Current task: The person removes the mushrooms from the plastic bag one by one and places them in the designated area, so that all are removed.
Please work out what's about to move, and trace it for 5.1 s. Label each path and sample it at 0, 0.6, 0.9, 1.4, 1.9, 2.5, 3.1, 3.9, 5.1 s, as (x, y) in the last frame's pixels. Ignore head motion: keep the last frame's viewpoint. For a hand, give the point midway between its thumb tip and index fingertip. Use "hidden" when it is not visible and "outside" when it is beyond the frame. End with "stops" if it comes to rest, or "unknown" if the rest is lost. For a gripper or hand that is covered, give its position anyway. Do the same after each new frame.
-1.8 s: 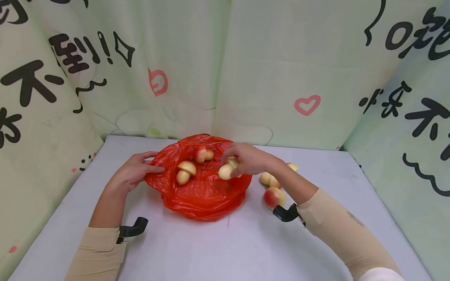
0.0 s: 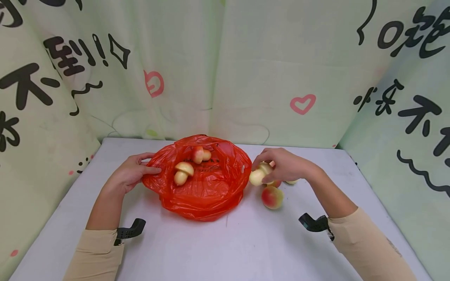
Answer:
cream mushroom with red-tinted cap: (260, 175) (269, 179) (275, 180) (284, 179) (290, 184) (292, 186) (293, 187) (293, 187) (293, 181)
right hand: (263, 176) (272, 180) (277, 180) (286, 180) (292, 184) (293, 186) (294, 187) (293, 187) (273, 165)

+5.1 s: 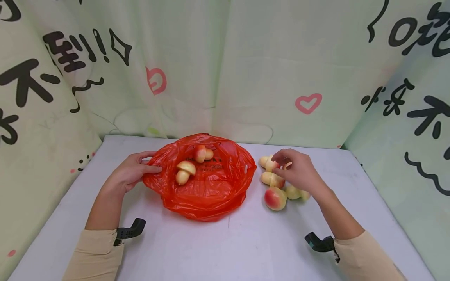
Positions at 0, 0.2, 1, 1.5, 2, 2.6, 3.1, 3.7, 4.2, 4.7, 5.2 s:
right hand: (277, 165) (270, 163) (243, 152) (231, 147) (220, 147) (211, 147) (207, 149) (204, 150) (204, 154) (204, 154) (211, 156)

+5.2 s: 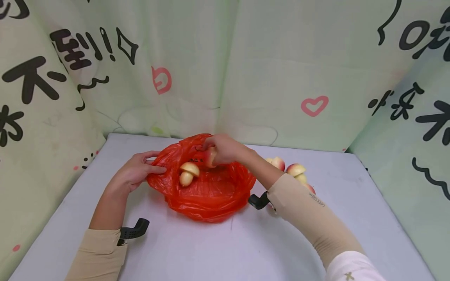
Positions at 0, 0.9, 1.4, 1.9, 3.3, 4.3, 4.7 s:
cream mushroom with red cap: (212, 158) (239, 157) (260, 158) (276, 162) (302, 171) (322, 176) (321, 181)
right hand: (215, 157) (242, 157) (262, 158) (277, 161) (302, 168) (321, 174) (321, 177)

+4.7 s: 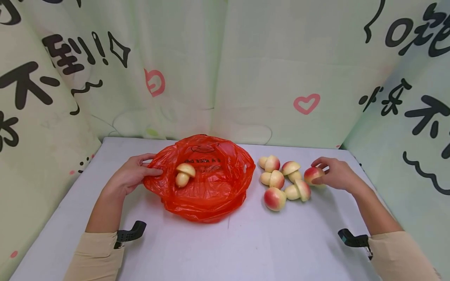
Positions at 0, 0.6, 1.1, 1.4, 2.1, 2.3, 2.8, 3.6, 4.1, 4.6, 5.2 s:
right hand: (315, 174) (312, 174) (312, 173) (312, 171) (306, 164) (302, 162) (286, 157) (254, 157) (239, 156) (223, 154) (205, 156)

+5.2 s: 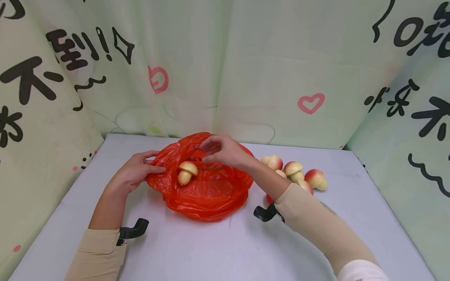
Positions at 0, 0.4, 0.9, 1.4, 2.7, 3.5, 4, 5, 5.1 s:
cream mushroom with yellowish cap: (186, 173) (186, 173) (186, 173) (185, 172) (187, 173) (191, 172) (200, 170) (230, 172) (233, 172)
right hand: (208, 155) (200, 158) (191, 164) (190, 169) (193, 173) (195, 173) (204, 170) (233, 173) (236, 173)

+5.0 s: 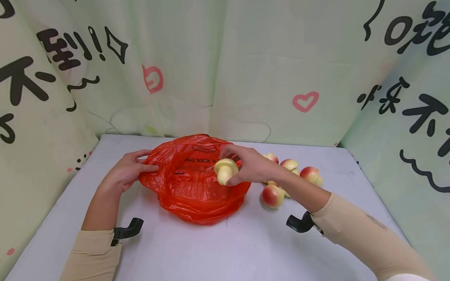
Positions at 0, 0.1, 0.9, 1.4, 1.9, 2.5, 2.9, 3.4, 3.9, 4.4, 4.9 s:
cream mushroom with yellowish cap: (226, 171) (229, 171) (251, 176) (268, 182) (282, 187) (298, 194) (299, 198) (296, 203) (294, 211) (293, 209) (291, 208)
right hand: (229, 171) (232, 172) (253, 176) (270, 181) (284, 186) (299, 193) (299, 197) (295, 200) (295, 203) (293, 201) (291, 200)

